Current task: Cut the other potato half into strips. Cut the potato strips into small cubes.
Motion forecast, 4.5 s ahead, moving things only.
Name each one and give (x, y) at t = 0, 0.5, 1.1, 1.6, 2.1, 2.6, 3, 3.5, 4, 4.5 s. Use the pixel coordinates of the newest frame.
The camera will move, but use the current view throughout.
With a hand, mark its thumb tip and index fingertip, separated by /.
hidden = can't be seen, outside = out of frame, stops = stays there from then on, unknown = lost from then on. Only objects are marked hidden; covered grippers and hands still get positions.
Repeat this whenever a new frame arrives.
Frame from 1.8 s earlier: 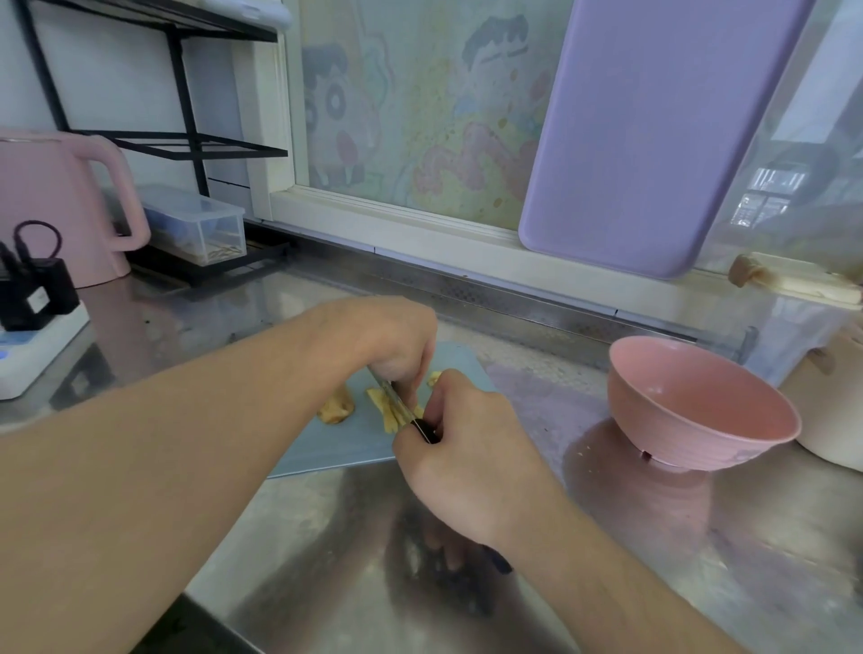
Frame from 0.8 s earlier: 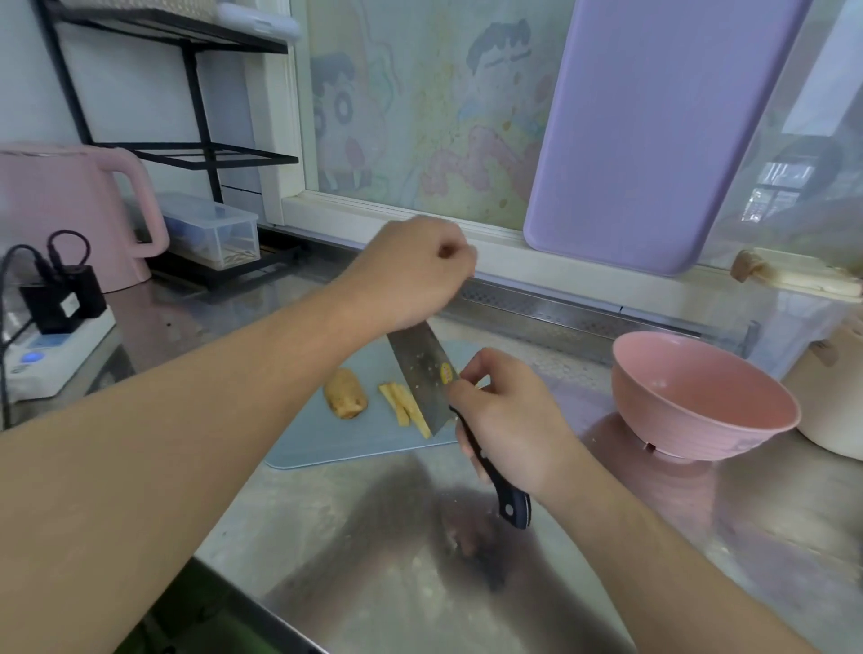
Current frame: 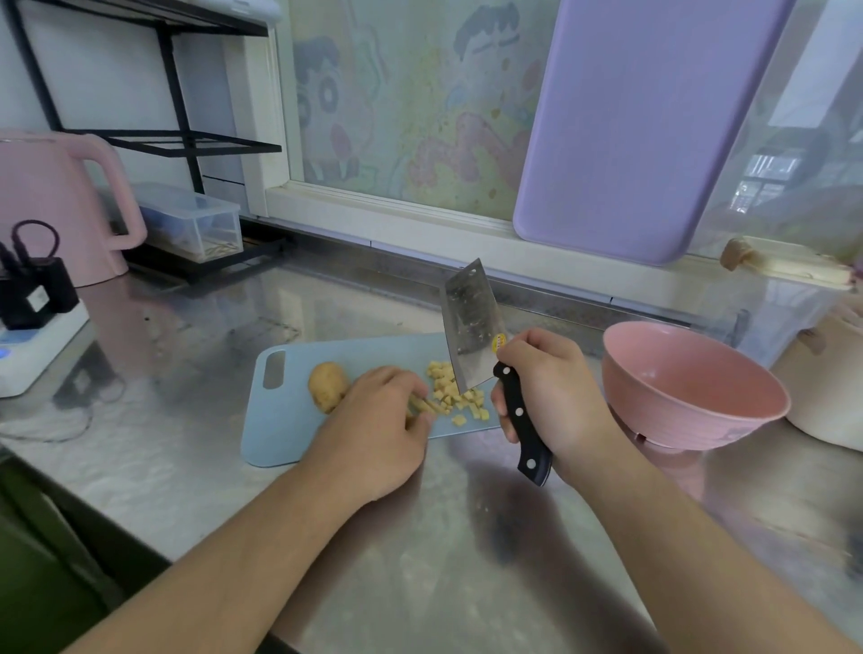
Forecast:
cleaver with black handle: (483, 351) (487, 348) (484, 353) (456, 384) stops
bunch of potato strips: (419, 403) (424, 407) (419, 410) (405, 403) (399, 397) (401, 397) (397, 400) (399, 399) (406, 398) (409, 400)
left hand: (429, 405)/(429, 388) (431, 407)/(444, 400) (435, 410)/(432, 415) (421, 400)/(411, 374) (395, 404)/(398, 354) (405, 405)/(401, 348) (380, 424)/(412, 359) (380, 413)/(414, 382) (382, 410)/(398, 431) (403, 424)/(404, 435)
right hand: (505, 357)/(511, 370) (508, 355)/(512, 368) (505, 360)/(505, 372) (475, 382)/(475, 395) (476, 384)/(477, 400) stops

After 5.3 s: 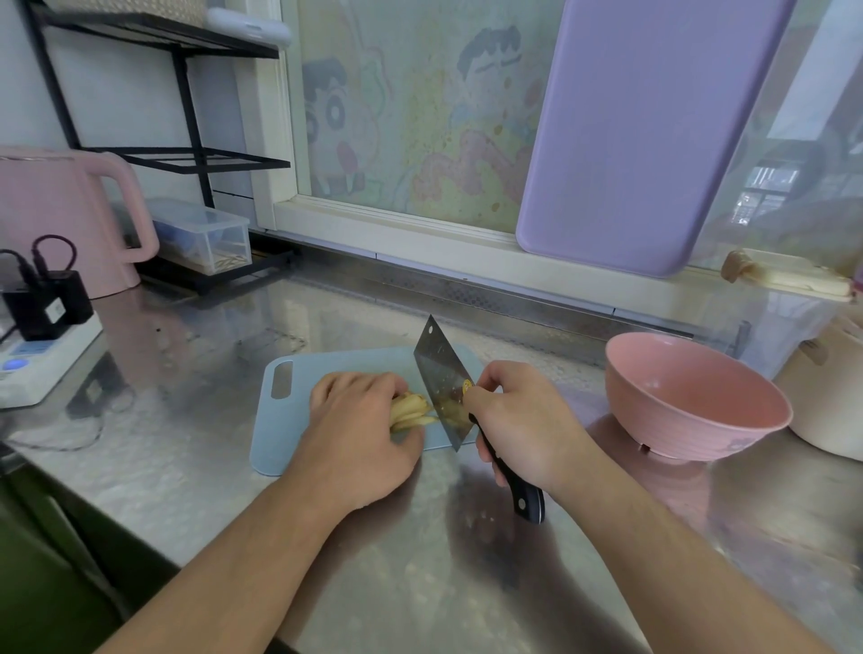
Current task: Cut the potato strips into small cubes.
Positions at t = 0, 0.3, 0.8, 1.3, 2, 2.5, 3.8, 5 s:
cleaver with black handle: (453, 396) (451, 399) (454, 394) (455, 395) (450, 398) (446, 403) (439, 404) (428, 404)
left hand: (421, 418)/(413, 389) (418, 415)/(423, 389) (416, 409)/(425, 387) (420, 408)/(426, 377) (412, 401)/(426, 396) (414, 398)/(425, 394) (409, 404)/(417, 409) (406, 403)/(416, 407)
right hand: (480, 396)/(478, 409) (475, 399)/(472, 411) (476, 396)/(477, 412) (479, 398)/(484, 412) (477, 397)/(487, 426) (473, 398)/(481, 417) (466, 402)/(467, 418) (452, 405)/(457, 415)

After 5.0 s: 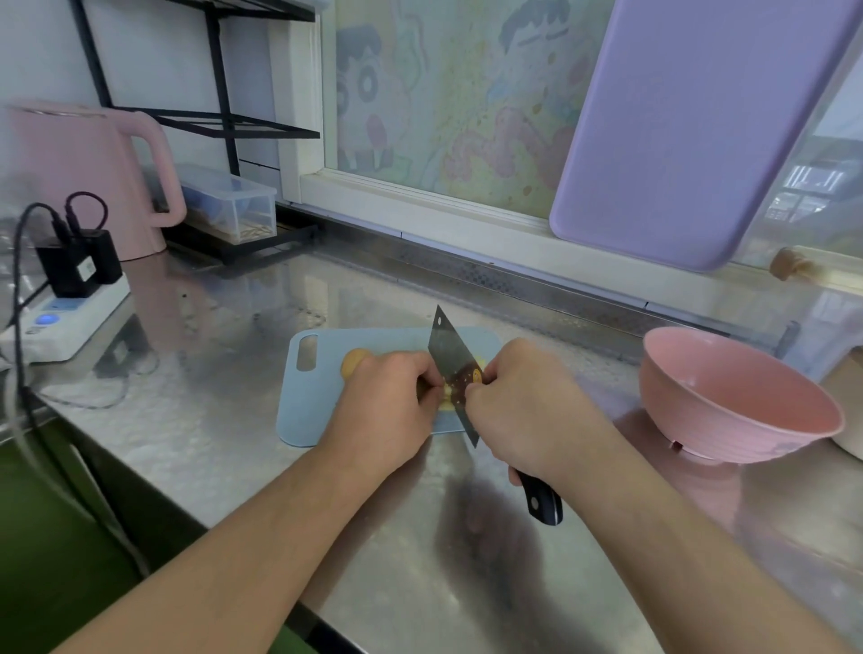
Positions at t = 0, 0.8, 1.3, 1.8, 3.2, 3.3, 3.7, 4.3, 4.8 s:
cleaver with black handle: (460, 386) (465, 381) (456, 374) (460, 379) (456, 385) (457, 386) (441, 378) (450, 382) (450, 393)
left hand: (433, 384)/(444, 388) (431, 385)/(438, 390) (433, 381)/(440, 385) (425, 388)/(435, 391) (415, 388)/(428, 395) stops
right hand: (484, 388)/(488, 398) (491, 383)/(501, 412) (476, 381)/(487, 409) (489, 382)/(499, 416) (483, 380)/(496, 406) (481, 383)/(494, 407) (455, 387)/(466, 404) (479, 383)/(497, 411) (473, 391)/(485, 410)

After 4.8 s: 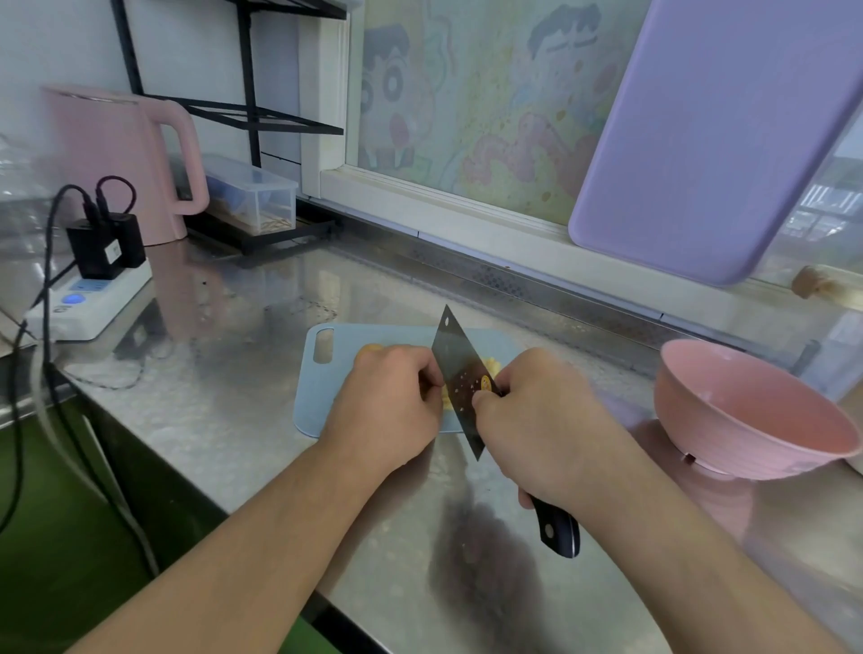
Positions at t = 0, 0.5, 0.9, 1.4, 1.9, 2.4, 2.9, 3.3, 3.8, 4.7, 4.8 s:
cleaver with black handle: (468, 392) (459, 379) (473, 376) (462, 383) (453, 382) (465, 376) (457, 386) (448, 383) (459, 373) (443, 381) (444, 379)
left hand: (426, 384)/(443, 390) (432, 385)/(443, 385) (431, 389)/(431, 379) (424, 389)/(433, 391) (423, 391)/(433, 395) (428, 388)/(433, 384) (421, 390)/(430, 395) (422, 393)/(431, 396) (422, 391)/(425, 385) stops
right hand: (490, 391)/(502, 411) (476, 386)/(487, 413) (495, 381)/(511, 418) (486, 386)/(502, 418) (475, 389)/(484, 415) (496, 376)/(506, 417) (479, 384)/(492, 413) (471, 399)/(476, 411) (489, 376)/(503, 415) (466, 391)/(472, 409) (465, 389)/(472, 409)

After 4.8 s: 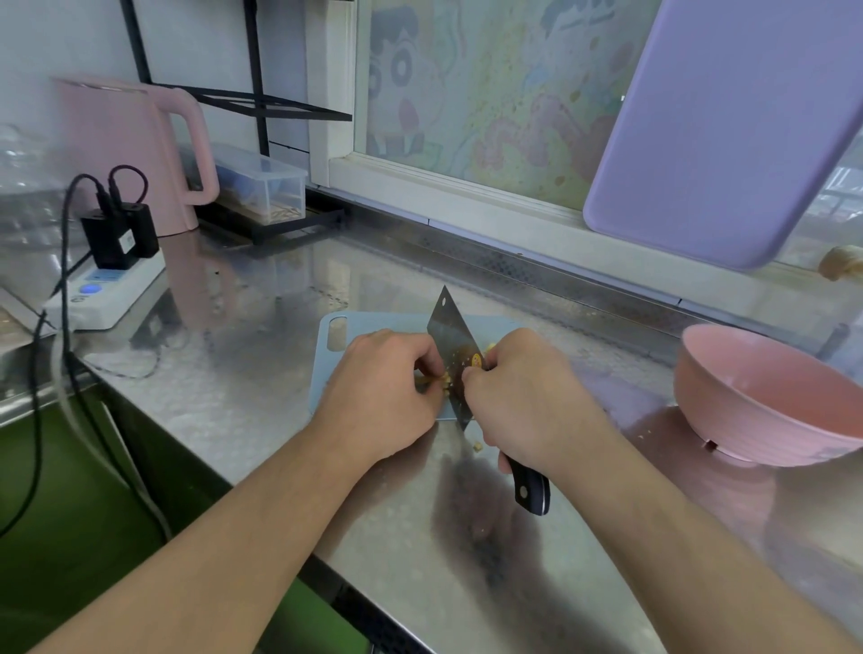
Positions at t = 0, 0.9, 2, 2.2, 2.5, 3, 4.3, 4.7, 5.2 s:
right hand: (482, 375)/(488, 395) (493, 367)/(507, 409) (485, 371)/(495, 400) (495, 377)/(509, 407) (496, 375)/(510, 407) (502, 365)/(512, 406) (492, 370)/(508, 407) (499, 369)/(516, 409) (490, 371)/(507, 410)

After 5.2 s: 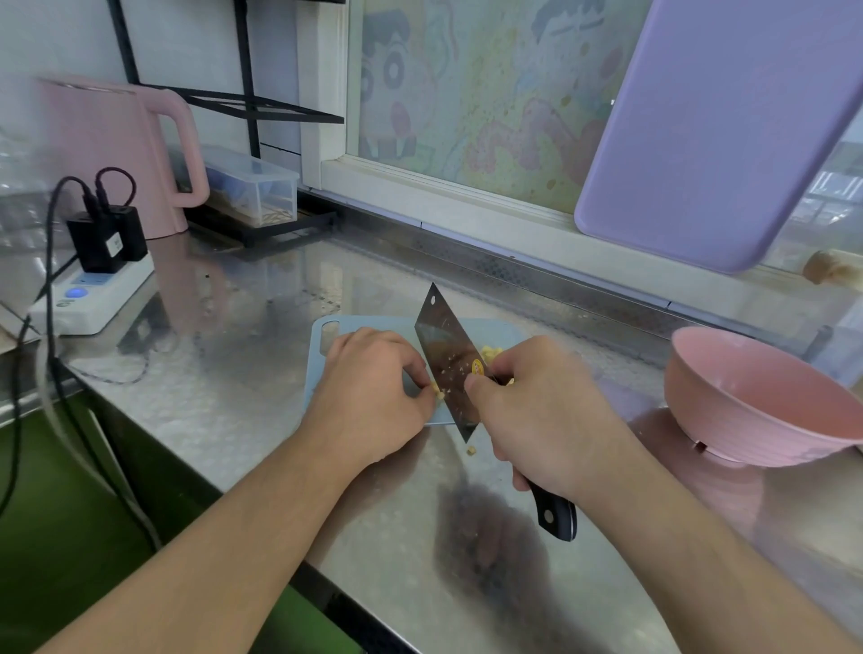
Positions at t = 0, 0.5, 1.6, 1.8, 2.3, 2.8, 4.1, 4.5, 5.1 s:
cleaver with black handle: (456, 373) (453, 381) (451, 380) (447, 381) (454, 368) (442, 382) (489, 358) (503, 353) (524, 344)
bunch of potato strips: (438, 392) (437, 397) (436, 401) (434, 403) (459, 386) stops
left hand: (432, 387)/(428, 390) (427, 388)/(427, 394) (426, 390)/(429, 397) (427, 390)/(427, 399) (409, 365)/(422, 377) (409, 368)/(420, 378) (429, 360)/(436, 375) (443, 409)/(453, 404) (447, 396)/(463, 392)
right hand: (483, 376)/(501, 415) (474, 379)/(486, 400) (481, 383)/(494, 411) (469, 389)/(482, 408) (477, 370)/(497, 411) (458, 387)/(470, 403) (508, 357)/(510, 395) (527, 355)/(520, 392) (543, 345)/(554, 387)

